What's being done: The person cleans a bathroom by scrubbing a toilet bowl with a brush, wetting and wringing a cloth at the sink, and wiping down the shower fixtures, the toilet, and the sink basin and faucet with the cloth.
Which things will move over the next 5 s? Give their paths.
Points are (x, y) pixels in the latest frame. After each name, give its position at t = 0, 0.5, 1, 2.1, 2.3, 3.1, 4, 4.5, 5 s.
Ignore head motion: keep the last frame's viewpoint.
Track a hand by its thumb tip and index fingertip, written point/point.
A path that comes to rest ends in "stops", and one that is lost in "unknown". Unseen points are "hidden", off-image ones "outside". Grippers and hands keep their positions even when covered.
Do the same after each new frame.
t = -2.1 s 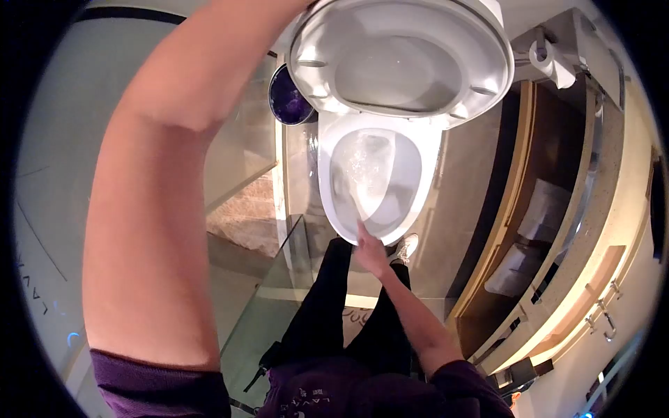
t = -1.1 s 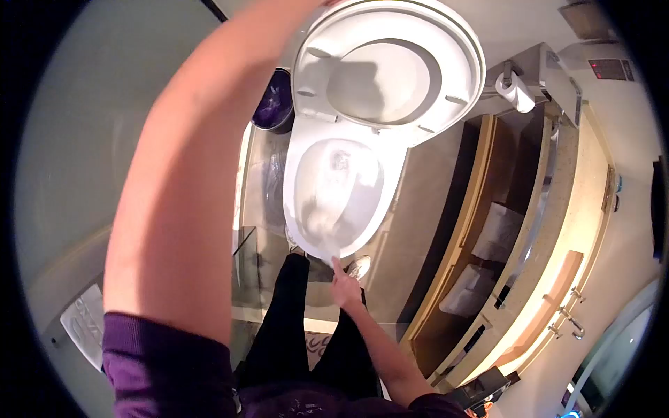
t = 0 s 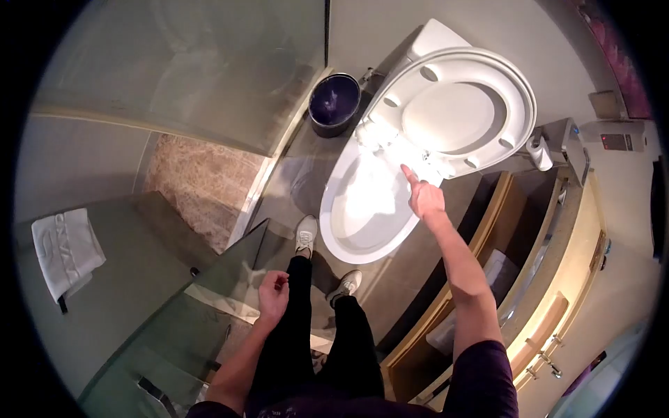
white toilet brush: (391, 153) (425, 228) (365, 215) (436, 272) (388, 253) (371, 252) (362, 284) (478, 416) outside
left hand: (285, 282)/(286, 276) (297, 312)/(297, 307) (304, 341)/(304, 337) (274, 336)/(276, 333) (269, 335)/(269, 333) (275, 341)/(277, 337) (291, 342)/(293, 336) outside outside
right hand: (419, 194)/(406, 166) (435, 270)/(437, 245) (372, 259)/(378, 234) (398, 323)/(420, 313) (369, 283)/(385, 269) (363, 282)/(377, 267) (356, 326)/(369, 310) outside outside

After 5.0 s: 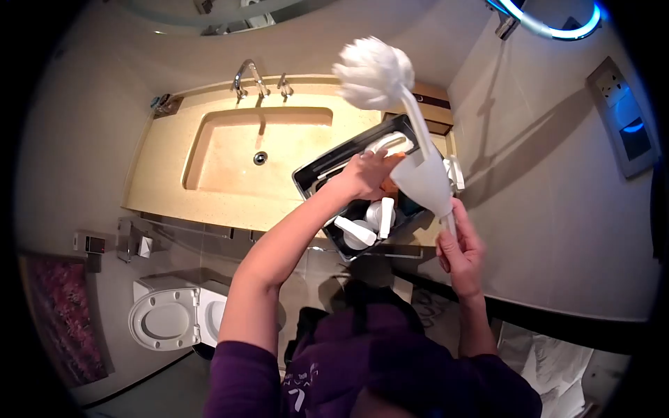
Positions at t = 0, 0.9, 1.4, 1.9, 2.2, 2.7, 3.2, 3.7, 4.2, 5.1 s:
white toilet brush: (416, 141) (363, 153) (365, 164) (373, 161) stops
orange cloth: (391, 176) (241, 175) (152, 118) (195, 135) (218, 138) (251, 122) (236, 142) (251, 152) (254, 144) (268, 141)
dark gray cleaning caddy: (361, 190) (361, 190) (361, 190) (361, 190) (376, 185) stops
left hand: (382, 189)/(398, 157) (176, 127)/(179, 130) (131, 94)/(133, 94) (162, 98)/(168, 99) (188, 106)/(197, 105) (224, 98)/(236, 91) (225, 115)/(229, 121) (230, 91)/(235, 85) (226, 91)/(228, 86) (197, 138)/(194, 131)
right hand: (444, 232)/(448, 201) (422, 150)/(401, 131) (398, 149)/(382, 138) (391, 178)/(375, 171) (392, 169)/(378, 165) (263, 160)/(268, 156) (247, 127)/(248, 126) (258, 141)/(267, 131) (262, 130)/(272, 122) (273, 135)/(275, 129)

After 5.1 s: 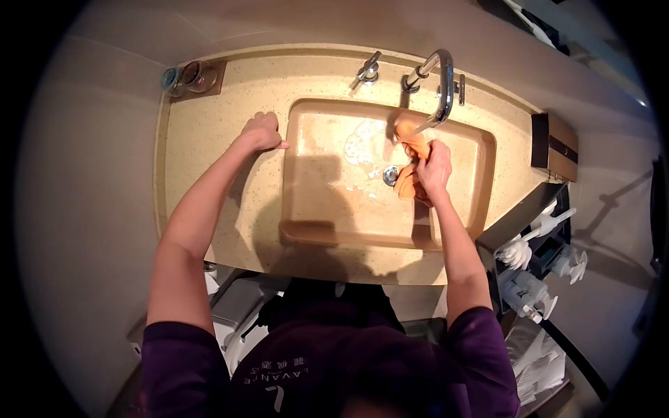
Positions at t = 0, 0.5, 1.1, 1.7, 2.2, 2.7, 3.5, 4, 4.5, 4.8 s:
orange cloth: (412, 159) (409, 164) (446, 150) (331, 154) (411, 149) (384, 184) (369, 190) (367, 193) (324, 150) (367, 204)
right hand: (424, 155)/(428, 147) (400, 176)/(396, 156) (435, 146)/(451, 134) (315, 169)/(308, 147) (413, 162)/(409, 138) (378, 200)/(378, 180) (360, 210)/(354, 194) (354, 208)/(348, 197) (310, 169)/(307, 151) (377, 228)/(368, 213)

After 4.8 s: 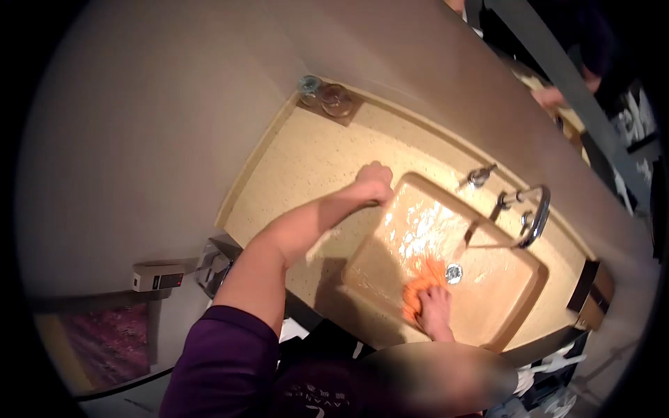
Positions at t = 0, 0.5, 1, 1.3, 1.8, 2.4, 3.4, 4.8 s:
orange cloth: (422, 288) (442, 256) (392, 257) (393, 256) (391, 255) (388, 207) (422, 302) (484, 281)
brown tinted drinking glass: (334, 99) (334, 99) (337, 103) (337, 98) (334, 80) outside hidden (340, 102)
left hand: (385, 206)/(380, 184) (347, 156)/(345, 151) (331, 106)/(350, 87) (328, 105)/(349, 89) (286, 124)/(277, 101) outside unknown
right hand: (419, 312)/(419, 296) (436, 256)/(443, 236) (375, 271)/(383, 248) (375, 269)/(383, 247) (377, 270)/(383, 249) (384, 232)/(391, 224) (411, 304)/(411, 303) (483, 298)/(489, 279)

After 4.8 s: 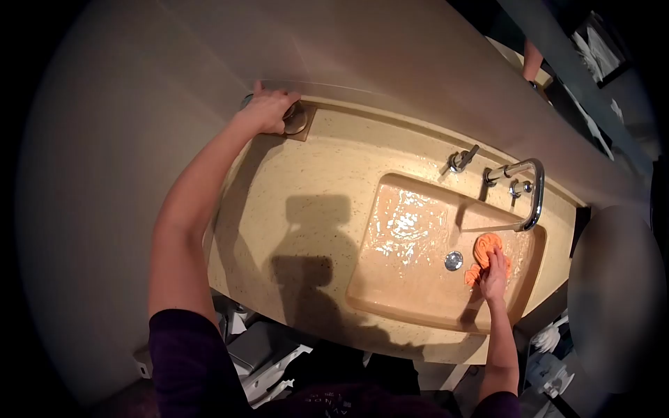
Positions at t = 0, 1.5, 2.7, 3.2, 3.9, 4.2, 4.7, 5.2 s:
orange cloth: (486, 257) (486, 240) (393, 256) (466, 230) (443, 275) (462, 291) (487, 314) (483, 319)
left hand: (277, 127)/(294, 98) (371, 238)/(379, 236) (375, 240)/(378, 239) (374, 239)/(379, 238) (376, 243)/(382, 242) (420, 284)/(430, 276) (470, 312)/(471, 302) (461, 327)/(466, 308)
right hand: (489, 273)/(490, 254) (492, 254)/(498, 234) (381, 259)/(389, 245) (472, 239)/(473, 218) (428, 287)/(433, 264) (453, 306)/(451, 291) (498, 325)/(499, 313) (497, 325)/(498, 318)

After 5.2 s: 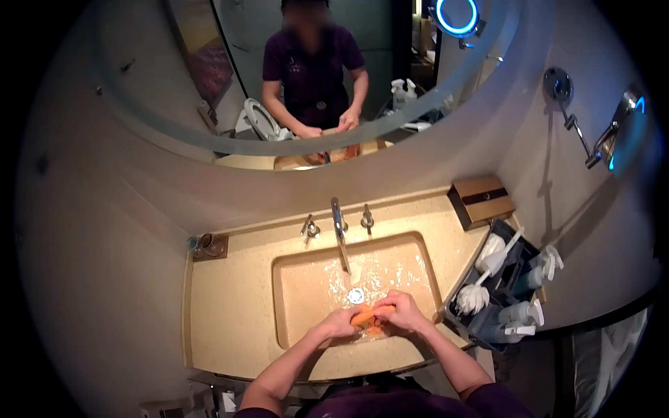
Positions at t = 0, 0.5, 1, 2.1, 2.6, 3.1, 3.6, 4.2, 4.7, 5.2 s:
orange cloth: (371, 316) (361, 308) (361, 312) (339, 293) (335, 286) (359, 285) (344, 280) (351, 284) (351, 290) (327, 275)
left hand: (360, 330)/(360, 317) (332, 312)/(329, 311) (341, 334)/(349, 322) (317, 274)/(316, 263) (327, 293)/(327, 289) (344, 272)/(353, 264) (316, 287)/(313, 284) (341, 286)/(340, 285) (353, 276)/(363, 280) (340, 283)/(340, 274)
right hand: (377, 312)/(377, 307) (382, 307)/(381, 302) (376, 297)/(371, 293) (386, 269)/(384, 261) (401, 313)/(397, 310) (379, 286)/(371, 287) (371, 269)/(379, 259) (363, 294)/(360, 283) (350, 275)/(353, 278) (396, 303)/(398, 292)

